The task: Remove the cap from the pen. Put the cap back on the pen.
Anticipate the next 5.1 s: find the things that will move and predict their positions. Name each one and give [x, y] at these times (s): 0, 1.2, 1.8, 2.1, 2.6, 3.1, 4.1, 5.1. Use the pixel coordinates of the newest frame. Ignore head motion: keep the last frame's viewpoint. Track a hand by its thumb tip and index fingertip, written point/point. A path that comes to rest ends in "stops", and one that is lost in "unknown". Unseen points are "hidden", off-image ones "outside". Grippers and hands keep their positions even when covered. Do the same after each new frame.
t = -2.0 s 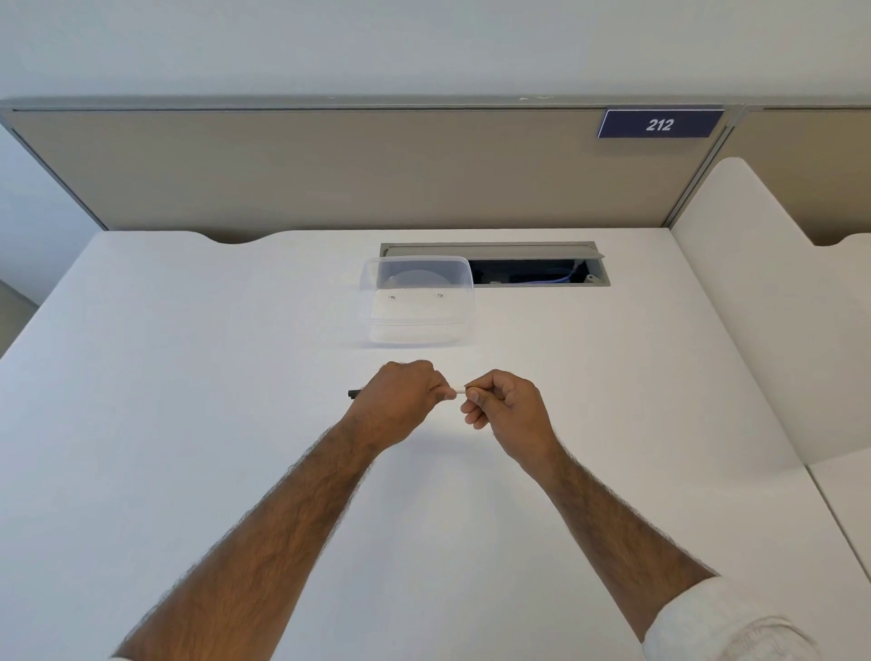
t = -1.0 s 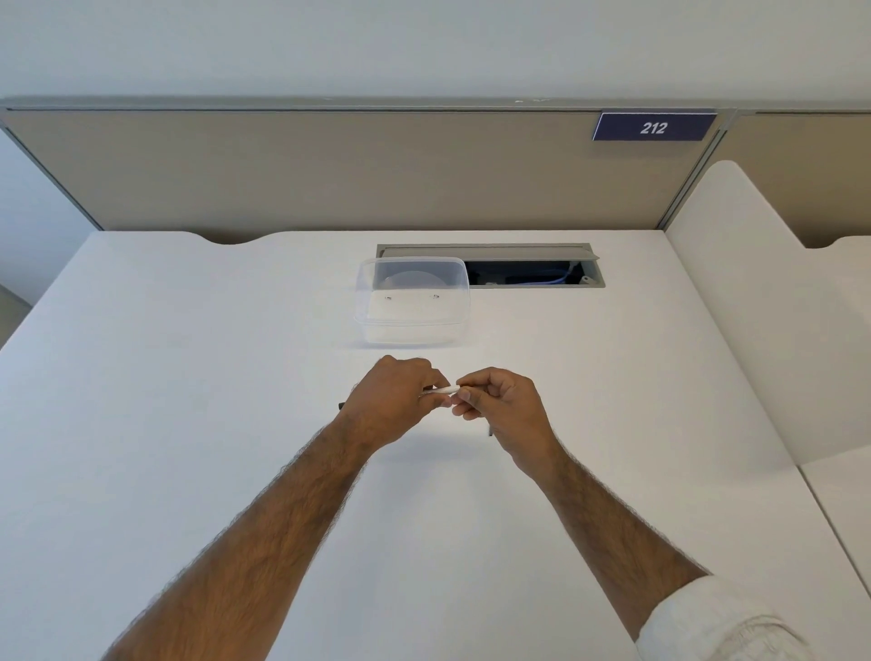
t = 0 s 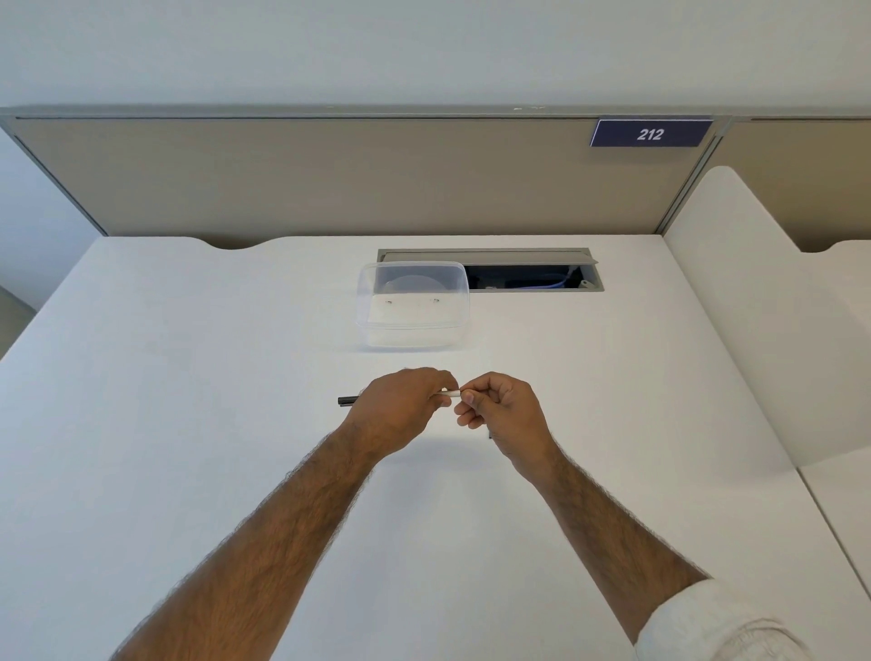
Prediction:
white pen with black cap: [401, 397] [393, 386] [386, 406] [384, 416] [383, 425] [382, 428] [417, 441] [422, 384]
left hand: [444, 392]/[451, 394] [436, 388]/[442, 389] [420, 391]/[416, 393] [416, 403]/[411, 405] [415, 412]/[409, 414] [413, 414]/[410, 416] [421, 390]/[408, 390] [396, 391]/[405, 384]
right hand: [471, 396]/[463, 400] [472, 398]/[466, 399] [484, 404]/[482, 404] [466, 406]/[470, 410] [464, 411]/[471, 416] [461, 411]/[468, 418] [430, 434]/[422, 417] [423, 394]/[425, 394]

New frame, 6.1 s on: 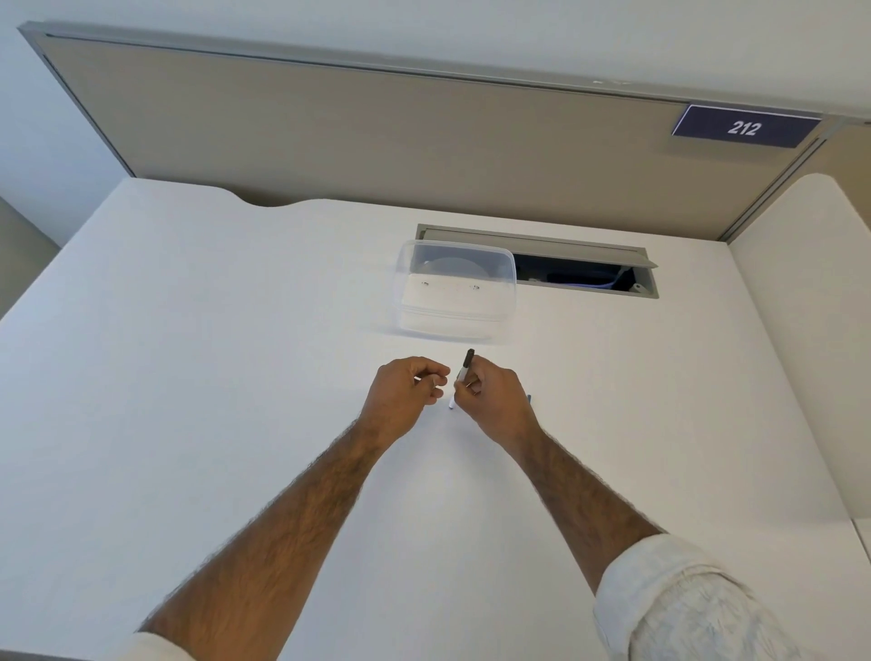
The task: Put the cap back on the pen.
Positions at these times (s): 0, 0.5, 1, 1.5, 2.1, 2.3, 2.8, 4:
white pen with black cap: [461, 377] [469, 364] [478, 350] [475, 345] [462, 359] [452, 383] [405, 398] [408, 403]
left hand: [428, 378]/[443, 373] [441, 375]/[449, 369] [462, 369]/[465, 365] [459, 365]/[460, 363] [453, 377]/[454, 374] [446, 397]/[446, 395] [401, 407]/[402, 414] [395, 405]/[386, 417]
right hand: [462, 385]/[463, 387] [466, 369]/[473, 372] [472, 358]/[480, 360] [472, 354]/[482, 358] [461, 366]/[465, 369] [455, 386]/[455, 391] [419, 410]/[413, 413] [433, 419]/[426, 426]

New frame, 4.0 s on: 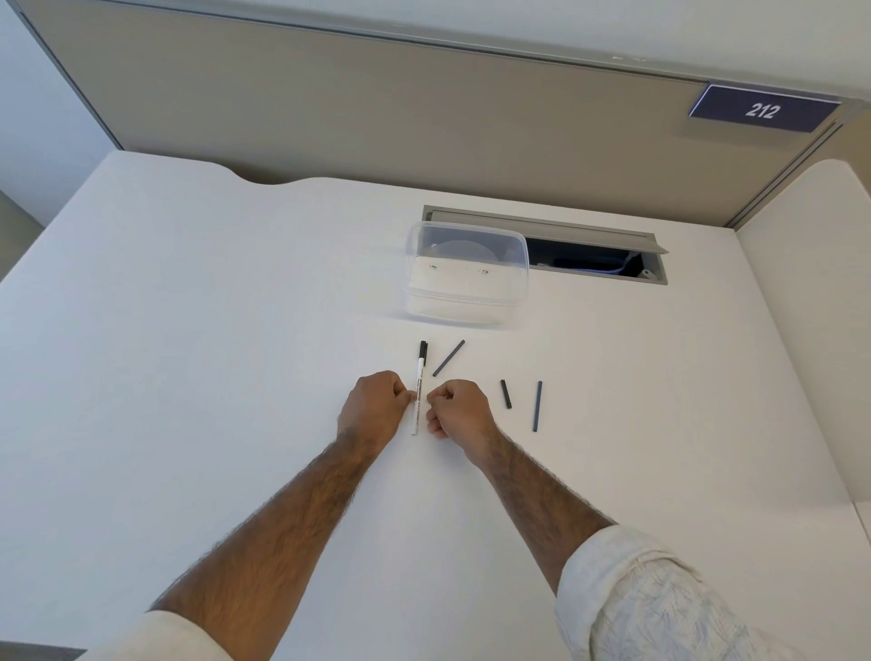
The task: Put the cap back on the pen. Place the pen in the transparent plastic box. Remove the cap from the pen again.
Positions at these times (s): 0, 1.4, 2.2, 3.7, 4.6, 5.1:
white pen with black cap: [419, 388] [419, 387] [419, 387] [416, 384] [449, 400] [457, 391]
thin blue ink refill: [449, 358] hidden [455, 242] [458, 261] stops
left hand: [407, 391]/[398, 403] [395, 374]/[377, 338] [388, 375]/[378, 339] [394, 383]/[393, 369] [452, 397]/[456, 404] [459, 387]/[462, 394]
right hand: [446, 405]/[438, 412] [448, 356]/[446, 351] [465, 236]/[464, 235] [424, 407]/[430, 412] [552, 400]/[555, 401] [561, 400]/[560, 401]

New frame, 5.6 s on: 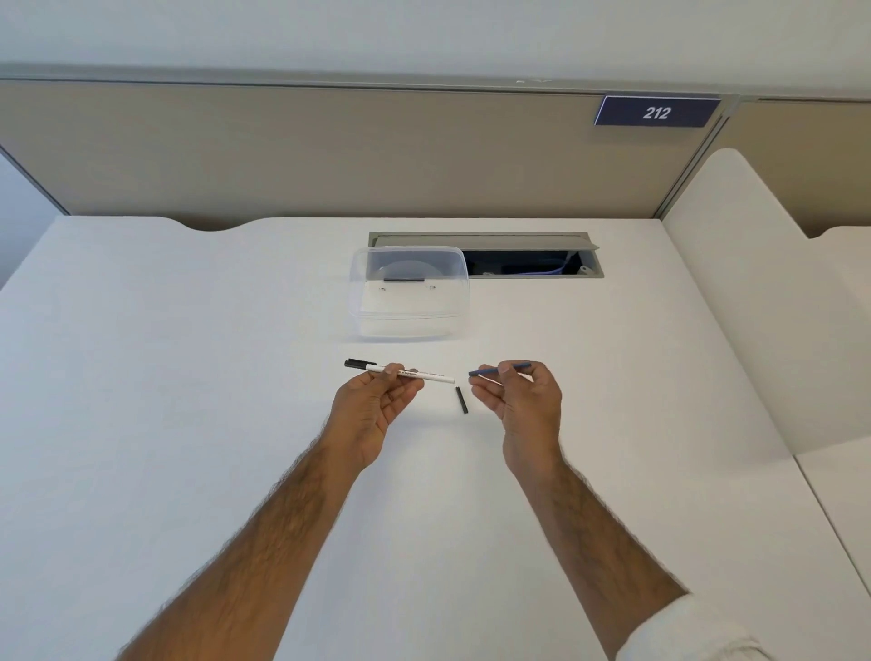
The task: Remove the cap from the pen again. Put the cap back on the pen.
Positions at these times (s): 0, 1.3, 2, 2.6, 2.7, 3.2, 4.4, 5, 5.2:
white pen with black cap: [399, 372] [397, 362] [411, 355] [412, 375] [412, 376] [398, 385] stops
short black pen end plug: [461, 399] [461, 399] [461, 399] [461, 399] [461, 399] [460, 395] [457, 366] stops
thin blue ink refill: [499, 371] [468, 371] hidden hidden hidden hidden hidden hidden hidden
left hand: [395, 367]/[404, 371] [394, 360]/[402, 362] [410, 365]/[396, 386] [424, 367]/[427, 361] [423, 368]/[425, 366] [409, 379]/[409, 382] stops
right hand: [504, 367]/[503, 370] [461, 380]/[460, 363] [454, 365]/[452, 361] [441, 365]/[439, 357] [437, 363]/[437, 353] [466, 400]/[470, 404] [469, 370]/[464, 365] stops

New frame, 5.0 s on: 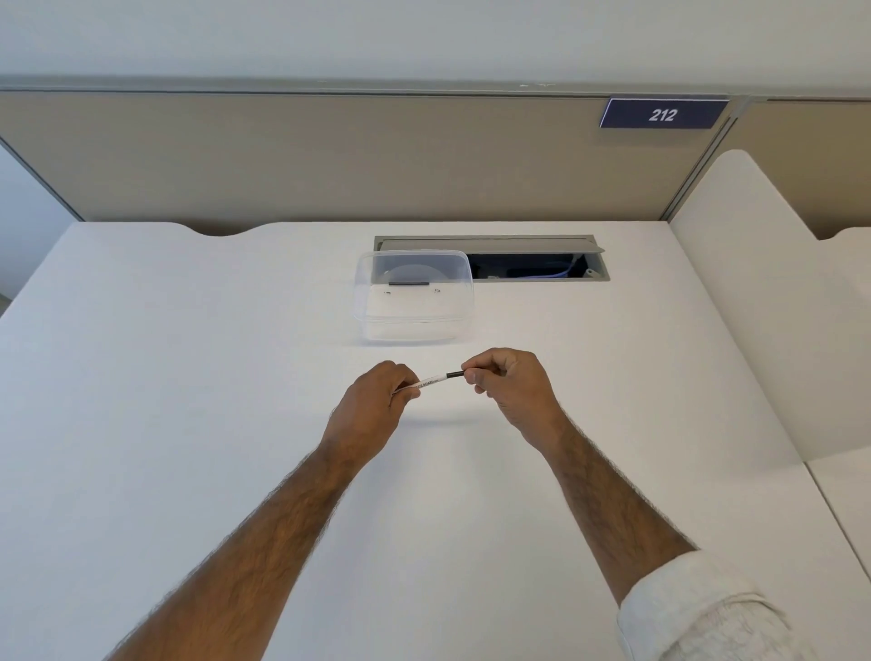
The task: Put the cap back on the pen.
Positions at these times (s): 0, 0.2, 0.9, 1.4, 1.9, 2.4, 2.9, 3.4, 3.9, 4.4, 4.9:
left hand: [409, 386]/[413, 392] [410, 385]/[414, 390] [417, 381]/[419, 383] [420, 379]/[422, 379] [425, 376]/[420, 384] [425, 376]/[420, 386] [424, 381]/[421, 390] [426, 375]/[420, 385] [432, 379]/[428, 384] [431, 380]/[428, 390] [427, 373]/[423, 388]

